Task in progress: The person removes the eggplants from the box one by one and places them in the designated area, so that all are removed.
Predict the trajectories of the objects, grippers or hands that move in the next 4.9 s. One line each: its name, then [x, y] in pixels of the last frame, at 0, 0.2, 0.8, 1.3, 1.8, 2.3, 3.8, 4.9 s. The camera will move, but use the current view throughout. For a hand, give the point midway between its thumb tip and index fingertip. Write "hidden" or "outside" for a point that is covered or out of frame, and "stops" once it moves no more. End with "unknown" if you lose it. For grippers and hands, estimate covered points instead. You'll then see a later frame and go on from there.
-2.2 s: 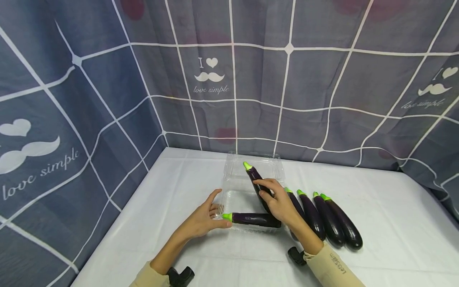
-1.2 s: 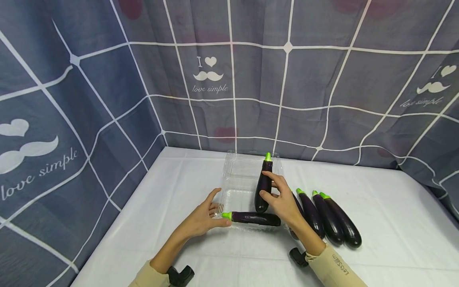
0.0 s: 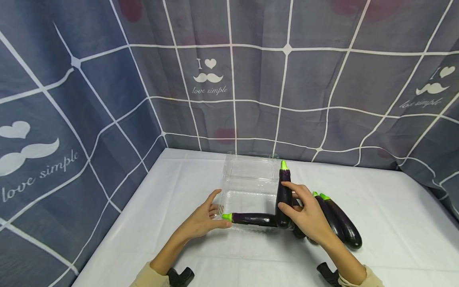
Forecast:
dark purple eggplant with green stem: [284, 195] [291, 201] [325, 209] [341, 212] [364, 219] [373, 221] [362, 223] [359, 222]
right hand: [279, 194] [286, 200] [321, 206] [337, 208] [361, 216] [372, 218] [365, 218] [364, 225]

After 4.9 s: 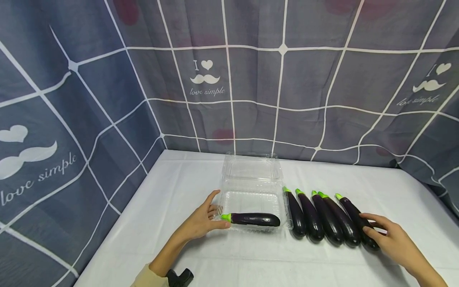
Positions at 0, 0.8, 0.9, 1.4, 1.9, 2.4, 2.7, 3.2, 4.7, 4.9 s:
right hand: [363, 224] [362, 224] [362, 224] [363, 223] [364, 221] [363, 217] [354, 213] [327, 210] [274, 214] [263, 210]

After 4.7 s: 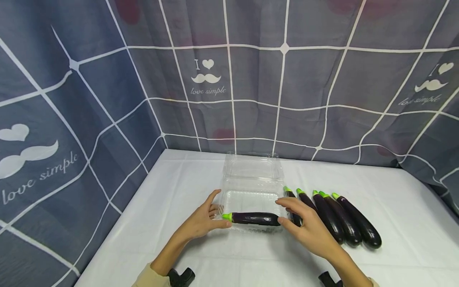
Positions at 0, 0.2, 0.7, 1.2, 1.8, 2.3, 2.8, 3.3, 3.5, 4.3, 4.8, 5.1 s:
dark purple eggplant with green stem: [252, 218] [252, 218] [252, 218] [252, 218] [253, 218] [255, 210] [256, 209] [255, 207] [254, 204] [260, 196] stops
right hand: [276, 213] [264, 209] [253, 203] [251, 206] [249, 213] [252, 206] [251, 205] [250, 210] [250, 208] [254, 197] stops

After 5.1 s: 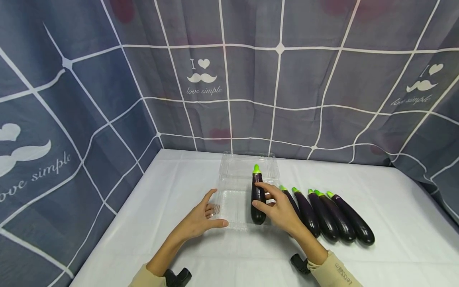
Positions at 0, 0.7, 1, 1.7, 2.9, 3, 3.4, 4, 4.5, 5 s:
dark purple eggplant with green stem: [258, 195] [265, 192] [275, 198] [299, 208] [368, 218] [371, 219] [381, 221] [378, 219] [375, 219] [373, 221]
right hand: [252, 195] [260, 193] [271, 198] [296, 208] [368, 216] [370, 218] [379, 218] [379, 213] [375, 213] [373, 215]

